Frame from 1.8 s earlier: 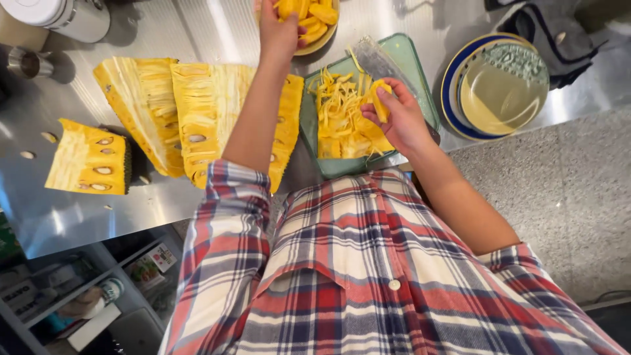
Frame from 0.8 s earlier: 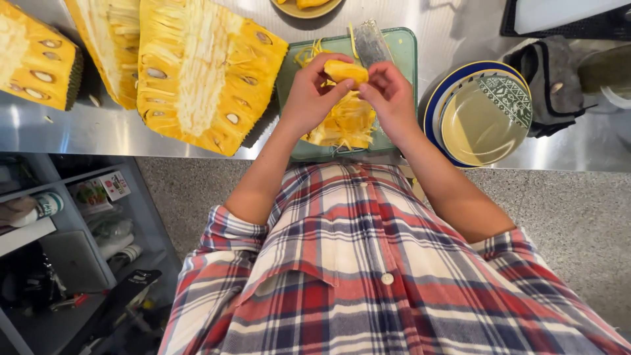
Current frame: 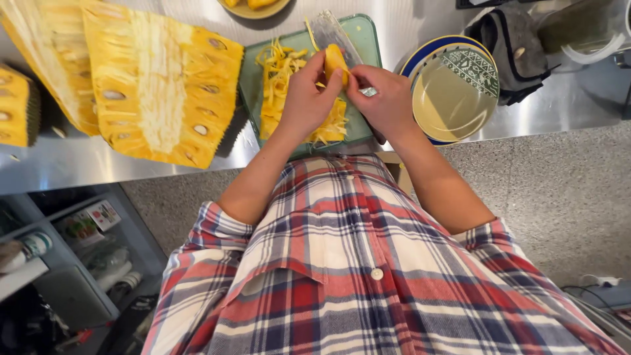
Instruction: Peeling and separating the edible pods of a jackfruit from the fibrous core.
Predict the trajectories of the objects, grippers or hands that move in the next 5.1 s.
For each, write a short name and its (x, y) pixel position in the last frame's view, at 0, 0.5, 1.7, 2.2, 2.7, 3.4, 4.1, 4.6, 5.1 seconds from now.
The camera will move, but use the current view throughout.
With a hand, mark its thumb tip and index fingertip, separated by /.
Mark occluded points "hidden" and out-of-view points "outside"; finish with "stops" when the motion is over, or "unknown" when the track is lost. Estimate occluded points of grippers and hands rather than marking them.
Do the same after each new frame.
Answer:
yellow jackfruit pod: (336, 63) (344, 71) (379, 156) (433, 179) (437, 146) (360, 75) (359, 72) (374, 70) (382, 73)
thin jackfruit fiber strip: hidden (359, 82) (415, 165) (443, 200) hidden hidden hidden hidden hidden
left hand: (341, 73)/(343, 54) (343, 70)/(354, 66) (379, 161)/(380, 152) (432, 188)/(442, 174) (430, 157)/(449, 128) (354, 87)/(364, 59) (362, 81)/(371, 54) (375, 82)/(388, 55) (377, 79)/(395, 53)
right hand: (351, 78)/(354, 71) (367, 81)/(360, 83) (416, 170)/(406, 178) (433, 203)/(437, 191) (440, 152)/(444, 142) (363, 87)/(362, 77) (365, 78)/(366, 67) (381, 73)/(381, 67) (391, 75)/(392, 69)

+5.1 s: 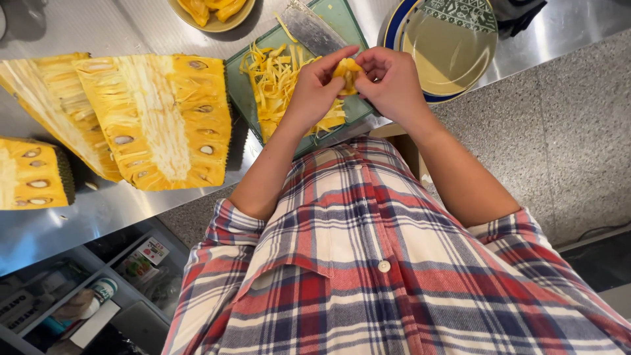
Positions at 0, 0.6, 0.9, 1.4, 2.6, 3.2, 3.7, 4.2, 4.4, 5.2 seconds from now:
yellow jackfruit pod: (346, 74) (338, 100) (334, 112) (368, 135) (395, 119) (343, 35) outside hidden hidden hidden
fibrous jackfruit chunk: (281, 94) (281, 94) (281, 94) (281, 94) (281, 94) (281, 94) (281, 94) (281, 94) (279, 60) (259, 75)
left hand: (342, 81)/(355, 48) (336, 100)/(345, 100) (342, 126)/(356, 90) (358, 141)/(390, 118) (384, 108)/(396, 101) (339, 53)/(330, 1) (228, 55)/(213, 33) (294, 110)/(281, 73) (292, 112)/(278, 75) (270, 111)/(241, 94)
right hand: (355, 74)/(356, 66) (344, 103)/(341, 91) (344, 118)/(343, 101) (389, 137)/(388, 133) (416, 141)/(413, 137) (340, 58)/(341, 39) outside (303, 35)/(300, 18) (312, 79)/(309, 41) (273, 118)/(255, 95)

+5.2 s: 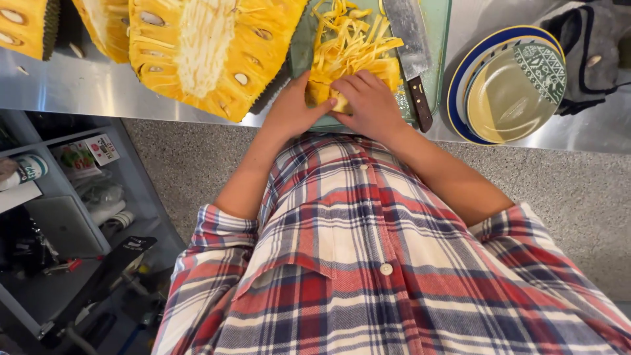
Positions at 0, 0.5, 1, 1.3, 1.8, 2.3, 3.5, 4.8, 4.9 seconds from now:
fibrous jackfruit chunk: (355, 71) (350, 78) (355, 78) (358, 78) (355, 83) (355, 80) (345, 60) (357, 79) (371, 73)
left hand: (332, 104)/(306, 71) (314, 86)/(312, 92) (310, 73)/(329, 76) (327, 75)/(334, 66) (328, 79)/(320, 70) (324, 90)/(331, 78) (327, 93)/(326, 67) (335, 95)/(322, 55) (351, 91)/(338, 43)
right hand: (338, 115)/(334, 86) (344, 116)/(350, 89) (376, 113)/(388, 84) (378, 97)/(386, 68) (349, 79)/(355, 64) (353, 82)/(344, 63) (341, 87)/(342, 76) (384, 57)/(382, 60) (380, 66)/(374, 69)

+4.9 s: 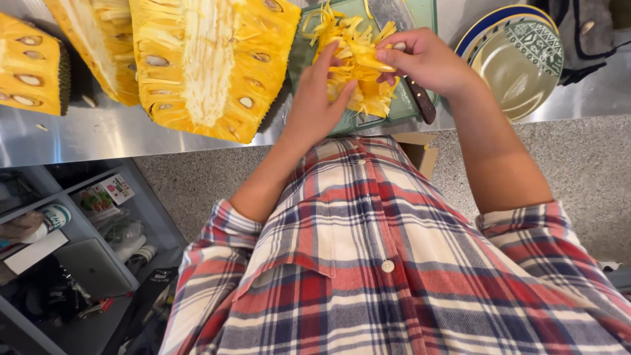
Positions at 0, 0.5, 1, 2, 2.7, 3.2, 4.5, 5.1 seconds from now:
fibrous jackfruit chunk: (357, 77) (357, 77) (357, 77) (357, 77) (357, 77) (357, 77) (357, 77) outside
yellow jackfruit pod: (369, 59) (367, 62) (450, 87) (470, 153) (466, 128) (476, 143) outside outside
left hand: (353, 85)/(335, 41) (366, 69)/(360, 40) (436, 105)/(453, 76) (463, 147)/(466, 139) (454, 134)/(462, 119) (472, 145)/(490, 137) outside (370, 28)/outside
right hand: (378, 57)/(373, 62) (376, 71)/(371, 80) (439, 78)/(419, 104) (471, 151)/(459, 162) (473, 152)/(462, 162) (470, 145)/(459, 143) outside outside

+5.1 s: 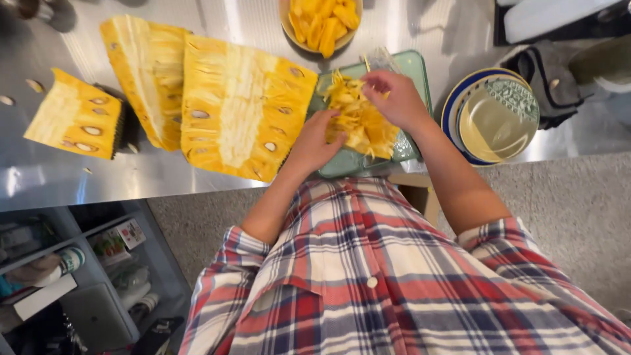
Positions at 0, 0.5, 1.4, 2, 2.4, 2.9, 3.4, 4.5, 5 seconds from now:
fibrous jackfruit chunk: (363, 120) (358, 125) (358, 153) (356, 166) (353, 165) (350, 168) (353, 173) (363, 176) (178, 175)
yellow jackfruit pod: hidden hidden hidden hidden hidden (347, 156) (342, 154) (390, 128) (390, 152)
left hand: (343, 134)/(337, 113) (329, 132)/(329, 113) (328, 138)/(326, 127) (337, 157)/(336, 136) (335, 159)/(334, 136) (337, 160)/(336, 145) (335, 165)/(339, 143) (350, 163)/(339, 147) (372, 166)/(376, 154)
right hand: (367, 89)/(364, 82) (342, 141)/(347, 118) (335, 144)/(333, 134) (357, 156)/(358, 150) (361, 143)/(361, 133) (348, 162)/(352, 149) (343, 160)/(344, 149) (389, 123)/(375, 134) (382, 161)/(377, 156)

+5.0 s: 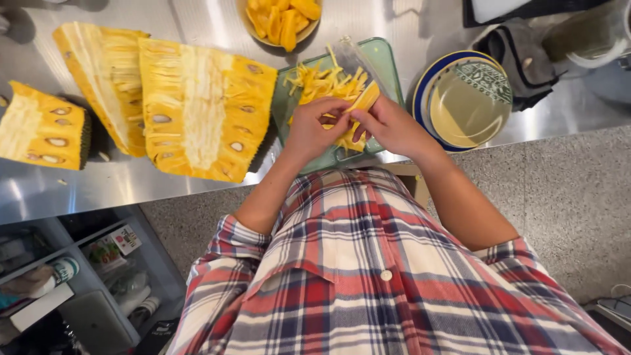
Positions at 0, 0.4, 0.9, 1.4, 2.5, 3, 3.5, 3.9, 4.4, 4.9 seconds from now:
yellow jackfruit pod: (364, 101) (374, 107) (354, 117) (338, 146) (332, 146) (330, 143) (317, 150) (320, 139) (342, 148) (359, 158)
left hand: (346, 116)/(350, 103) (354, 115)/(353, 110) (340, 126)/(347, 112) (336, 148)/(344, 137) (332, 142)/(331, 145) (331, 138)/(331, 143) (320, 146)/(319, 150) (322, 134)/(320, 136) (314, 138)/(324, 133) (327, 163)/(345, 135)
right hand: (356, 110)/(351, 106) (366, 123)/(362, 115) (350, 127)/(347, 119) (325, 159)/(331, 142) (327, 160)/(324, 153) (326, 160)/(324, 156) (346, 150)/(335, 157) (325, 160)/(330, 149) (337, 152)/(337, 144) (352, 161)/(363, 155)

